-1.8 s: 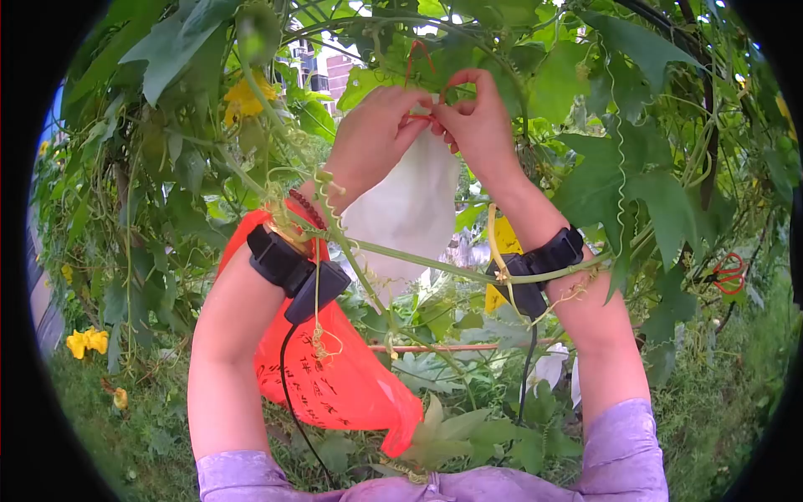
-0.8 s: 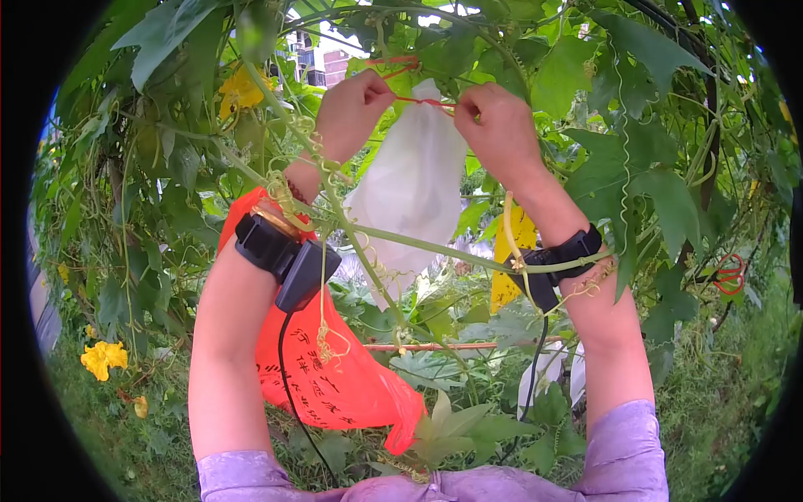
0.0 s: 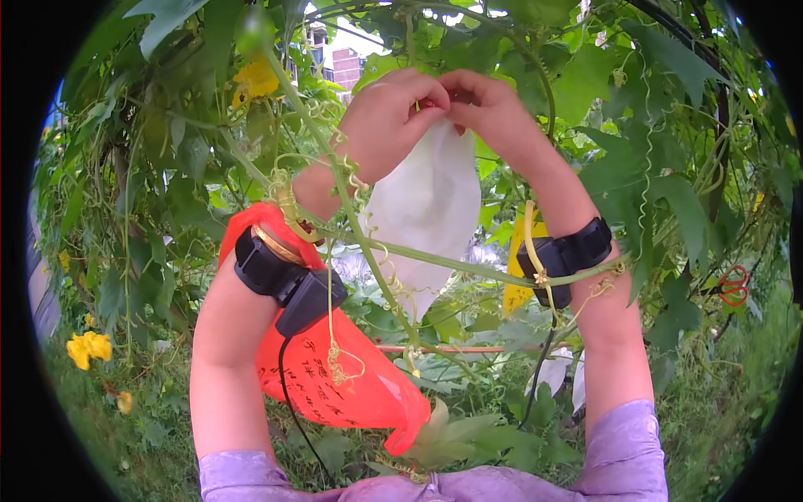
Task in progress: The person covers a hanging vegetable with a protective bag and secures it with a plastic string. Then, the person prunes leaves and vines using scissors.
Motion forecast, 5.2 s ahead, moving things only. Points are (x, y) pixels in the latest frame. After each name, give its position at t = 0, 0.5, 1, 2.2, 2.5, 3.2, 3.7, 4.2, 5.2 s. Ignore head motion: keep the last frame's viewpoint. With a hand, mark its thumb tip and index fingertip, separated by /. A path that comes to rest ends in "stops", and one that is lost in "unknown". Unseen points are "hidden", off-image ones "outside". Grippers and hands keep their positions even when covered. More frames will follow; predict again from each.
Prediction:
white protective bag: (424, 211) (441, 208) (446, 214) (449, 213) (459, 207) (457, 240) stops
red plastic string: (442, 90) (456, 74) (453, 69) (454, 100) (451, 107) (440, 110) stops
red plastic carrier bag: (336, 374) (344, 372) (347, 372) (346, 377) (345, 380) (312, 453) outside outside (694, 474)
left hand: (438, 113)/(438, 104) (451, 107)/(460, 82) (451, 111)/(453, 95) (430, 95)/(427, 94) (410, 105)/(408, 94) (262, 283)/(274, 259) outside outside unknown
right hand: (443, 101)/(433, 103) (460, 98)/(453, 92) (465, 99)/(479, 84) (492, 116)/(495, 117) (501, 129)/(503, 130) (499, 424)/(498, 402) (482, 501)/(491, 495) (617, 495)/(619, 492) outside

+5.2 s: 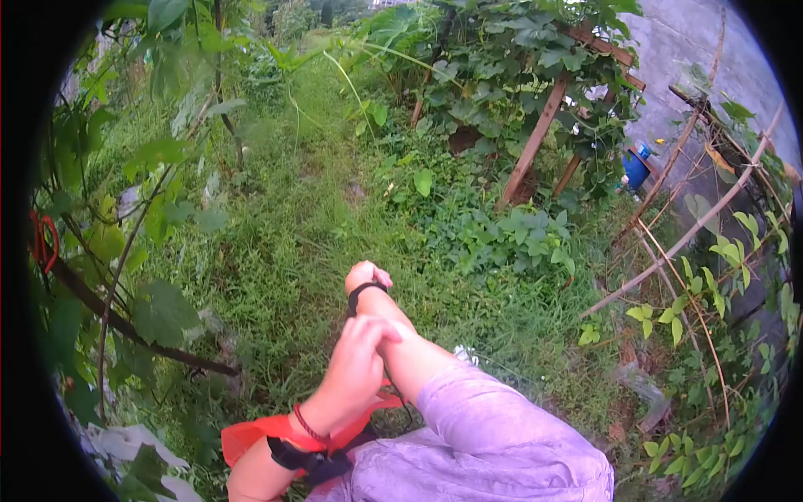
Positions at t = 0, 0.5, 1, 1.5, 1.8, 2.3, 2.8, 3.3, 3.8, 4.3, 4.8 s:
red-handled scissors: (44, 245) (44, 245) (44, 245) (44, 245) (44, 245) hidden hidden (67, 328) hidden hidden hidden
red plastic carrier bag: (263, 437) (202, 375) (160, 387) (190, 408) (200, 472) (184, 451) (151, 440) (140, 477) hidden hidden hidden
left hand: (373, 353)/(393, 340) (306, 319)/(328, 303) (239, 316)/(254, 305) (177, 394)/(177, 387) (171, 418)/(171, 412) (131, 414)/(111, 412) unknown
right hand: (380, 287)/(384, 283) (341, 256)/(344, 253) (287, 260)/(292, 255) (179, 320)/(177, 320) (78, 272)/(67, 270) unknown

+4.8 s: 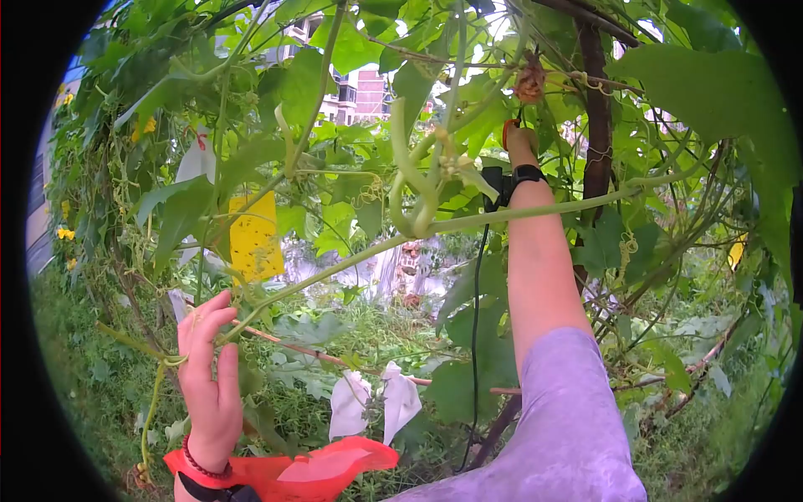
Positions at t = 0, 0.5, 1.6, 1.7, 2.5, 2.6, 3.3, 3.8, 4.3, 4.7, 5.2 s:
red-handled scissors: (511, 128) (437, 163) (463, 95) (463, 92) (364, 214) (368, 299) (484, 370) (535, 416) (544, 350) (475, 132) (468, 83)
red plastic carrier bag: (307, 472) (309, 484) outside outside outside outside (283, 483) (332, 452) (325, 454) (306, 469) (334, 446)
long vine with young gourd: (270, 301) (282, 312) (234, 362) (230, 365) (237, 369) (243, 368) (401, 333) stops
broad yellow-green leaf: hidden hidden hidden hidden (346, 237) (372, 248) (355, 273) (369, 263) (323, 317) (309, 348) hidden
left hand: (226, 348)/(229, 314) (249, 360)/(246, 329) (220, 388)/(217, 374) (214, 390)/(212, 376) (222, 392)/(221, 377) (230, 387)/(228, 371) (343, 337)/(329, 296) (360, 289)/(319, 258) (325, 321)/(318, 323) (367, 378)/(361, 354) (354, 384)/(360, 371)
right hand: (504, 125)/(508, 137) (425, 167)/(431, 165) (443, 57)/(440, 70) (446, 61)/(445, 73) (357, 221)/(365, 203) (360, 304)/(368, 286) (464, 373)/(463, 353) (513, 426)/(513, 401) (513, 354)/(521, 331) (451, 110)/(461, 130) (451, 61)/(460, 71)

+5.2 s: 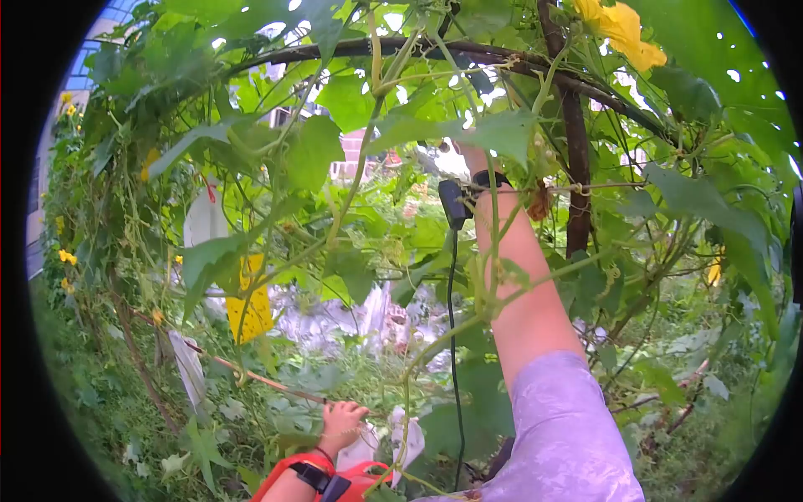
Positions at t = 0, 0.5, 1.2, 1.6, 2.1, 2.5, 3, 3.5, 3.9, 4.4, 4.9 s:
red-handled scissors: (463, 149) (456, 119) (420, 124) (414, 158) (502, 318) (613, 471) (642, 473) (692, 368) (671, 296) (719, 278) (724, 246)
red plastic carrier bag: (345, 483) (321, 477) (329, 476) (337, 482) (336, 501) outside outside outside hidden outside hidden
lobed green leaf: hidden hidden hidden (442, 102) (416, 240) (542, 477) outside hidden hidden hidden hidden
left hand: (362, 425)/(366, 413) (360, 427)/(368, 414) (362, 426)/(368, 414) (360, 424)/(368, 414) (361, 427)/(368, 413) (370, 463)/(365, 436) outside outside outside/(645, 494) (664, 445)/(681, 416) outside
right hand: (446, 127)/(454, 136) (454, 128)/(459, 133) (402, 125)/(406, 128) (415, 133)/(420, 134) (497, 294)/(493, 273) (598, 477)/(595, 452) (628, 482)/(633, 456) (685, 390)/(682, 342) (661, 311)/(664, 285) (714, 276)/(719, 248) (718, 239)/(726, 223)

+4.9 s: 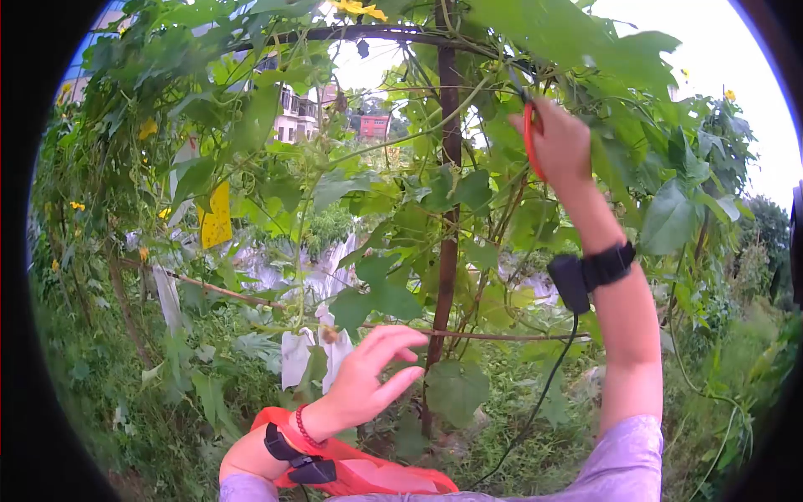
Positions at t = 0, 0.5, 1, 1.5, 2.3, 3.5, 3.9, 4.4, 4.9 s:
red-handled scissors: (529, 125) (516, 342) (578, 220) (628, 232) (701, 253) (586, 394) (527, 436) (496, 405) (478, 392)
red plastic carrier bag: (370, 474) (398, 462) (429, 474) (420, 472) (493, 459) (439, 457) (350, 470) (351, 467) (379, 467)
lobed green leaf: (601, 155) (601, 155) (601, 155) (578, 312) hidden hidden hidden hidden hidden
glossy green leaf: (668, 218) (668, 218) (668, 218) (668, 218) (668, 218) (516, 425) hidden hidden hidden
left hand: (414, 377)/(423, 347) (493, 438)/(514, 403) (477, 433)/(487, 407) (453, 411)/(456, 369) (522, 393)/(536, 343) (456, 399)/(463, 368) (386, 411)/(383, 387) (350, 392)/(345, 374) (364, 420)/(359, 404)
right hand: (511, 118)/(532, 109) (512, 347)/(518, 327) (563, 197)/(586, 189) (550, 351)/(557, 333) (703, 256)/(714, 250) (590, 391)/(597, 388) (515, 437)/(522, 420) (482, 406)/(493, 400) (462, 391)/(471, 398)

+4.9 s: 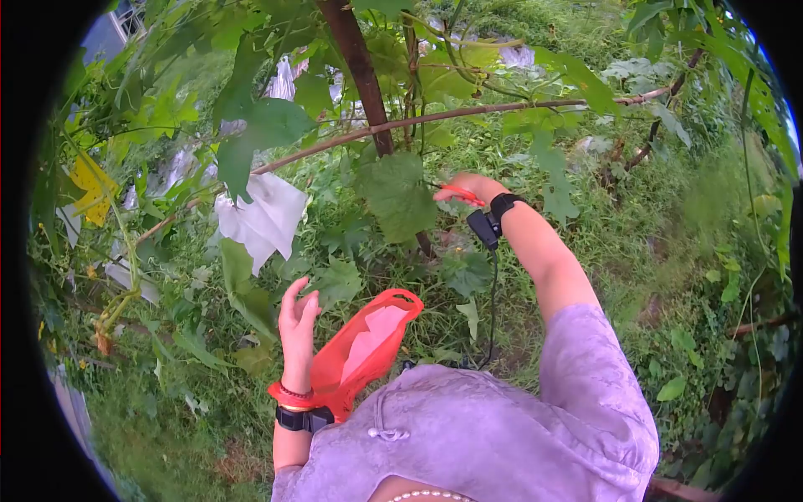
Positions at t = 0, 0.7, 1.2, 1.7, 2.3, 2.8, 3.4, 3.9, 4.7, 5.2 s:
red-handled scissors: (457, 193) (486, 228) (447, 195) (432, 214) (342, 189) (288, 190) (303, 189) (292, 188) (340, 137) (296, 74)
red plastic carrier bag: (358, 351) (362, 357) (358, 353) (362, 365) (344, 370) (302, 348) (281, 300) (287, 330) (330, 377) (335, 369)
round green leaf: (398, 196) (398, 196) (398, 196) (383, 210) (367, 328) stops
dark green lobed leaf: (260, 132) (260, 132) (260, 132) (260, 132) (260, 132) (243, 152) (227, 175) (239, 196) (262, 293) (262, 293)
left hand: (315, 299)/(304, 279) (324, 310)/(319, 292) (322, 322)/(314, 303) (320, 326)/(316, 310) (322, 321)/(316, 303) (245, 187)/(205, 151) (212, 219)/(209, 215) (232, 240)/(229, 236) (365, 327)/(370, 309) (327, 352)/(328, 338)
right hand: (435, 198)/(451, 202) (469, 228)/(477, 220) (423, 195)/(438, 202) (421, 220)/(433, 215) (327, 178)/(325, 200) (249, 189)/(257, 201) (282, 192)/(290, 201) (268, 191)/(280, 199) (316, 131)/(325, 142) (268, 65)/(281, 77)

